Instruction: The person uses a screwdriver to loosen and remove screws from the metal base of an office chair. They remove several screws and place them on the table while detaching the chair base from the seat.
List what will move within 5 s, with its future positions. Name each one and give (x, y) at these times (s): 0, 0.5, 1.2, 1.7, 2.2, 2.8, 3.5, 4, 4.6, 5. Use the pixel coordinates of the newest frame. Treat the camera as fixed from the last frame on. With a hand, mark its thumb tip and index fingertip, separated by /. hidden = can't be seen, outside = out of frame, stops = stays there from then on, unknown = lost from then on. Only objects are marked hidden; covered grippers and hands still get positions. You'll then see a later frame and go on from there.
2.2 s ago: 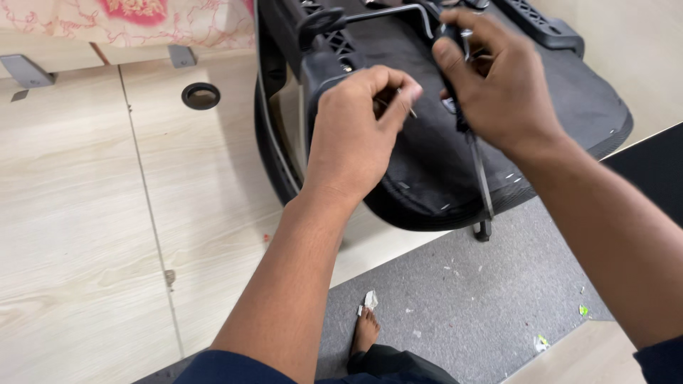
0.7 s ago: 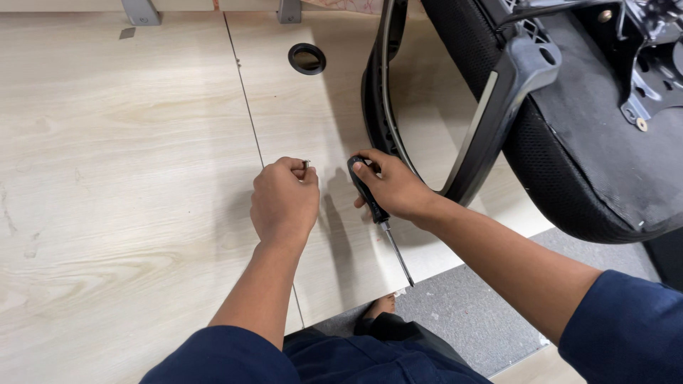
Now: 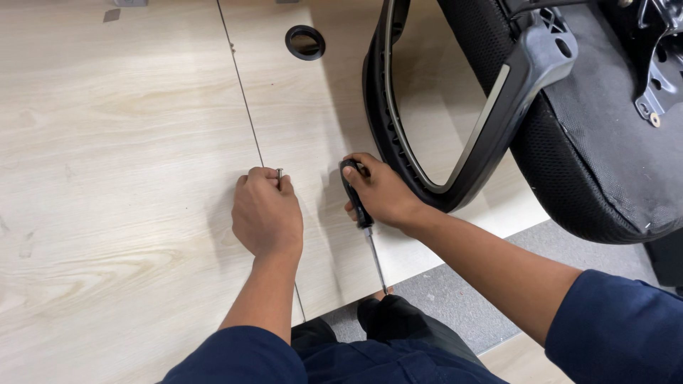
black-handled screwdriver: (364, 221) (370, 229) (421, 201) outside outside outside outside (678, 73) outside outside
metal screw: (280, 177) (294, 186) (319, 201) stops
left hand: (283, 182)/(276, 183) (293, 183)/(262, 152) (402, 132)/(414, 169) outside outside outside outside outside outside outside
right hand: (343, 169)/(346, 163) (341, 179)/(342, 166) (419, 201)/(399, 195) outside/(657, 201) outside outside outside outside outside outside

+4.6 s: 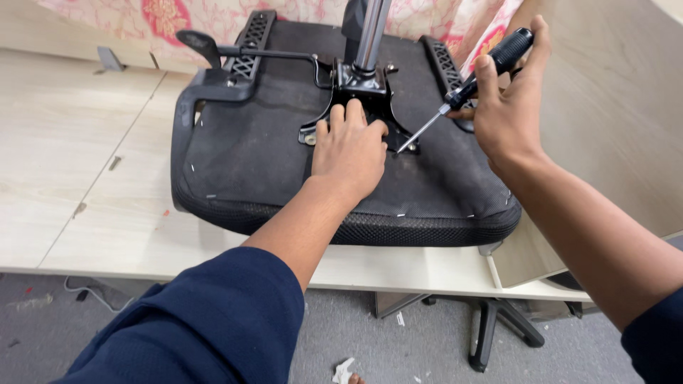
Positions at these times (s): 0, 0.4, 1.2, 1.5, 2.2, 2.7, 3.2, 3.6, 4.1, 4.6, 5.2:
black-handled screwdriver: (463, 93) (487, 66) (469, 61) (467, 60) (467, 61) (468, 58) (480, 62) (480, 64) (461, 62) (459, 62) (466, 64)
metal screw: (412, 147) (412, 147) hidden hidden (423, 144) (430, 143) (430, 143) (427, 141) (414, 140) (414, 139) (421, 140)
left hand: (383, 148)/(381, 136) (403, 149)/(400, 128) (421, 145)/(413, 141) (419, 145)/(414, 139) (419, 145)/(413, 140) (423, 146)/(416, 142) (424, 147)/(415, 144) (423, 145)/(414, 139) (414, 145)/(403, 140) (414, 144)/(410, 136) (419, 148)/(411, 144)
right hand: (485, 64)/(542, 15) (500, 38)/outside (457, 60)/outside (452, 58)/outside (461, 31)/outside (476, 24)/outside (507, 11)/outside (520, 3)/outside outside outside (484, 3)/outside

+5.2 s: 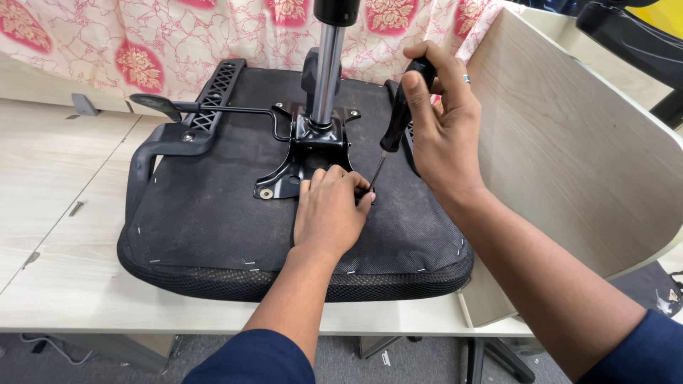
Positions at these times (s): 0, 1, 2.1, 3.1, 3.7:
right hand: (406, 74)/(406, 48) (422, 77)/(413, 60) (424, 82)/(408, 63) (422, 84)/(424, 63) (432, 77)/(420, 54)

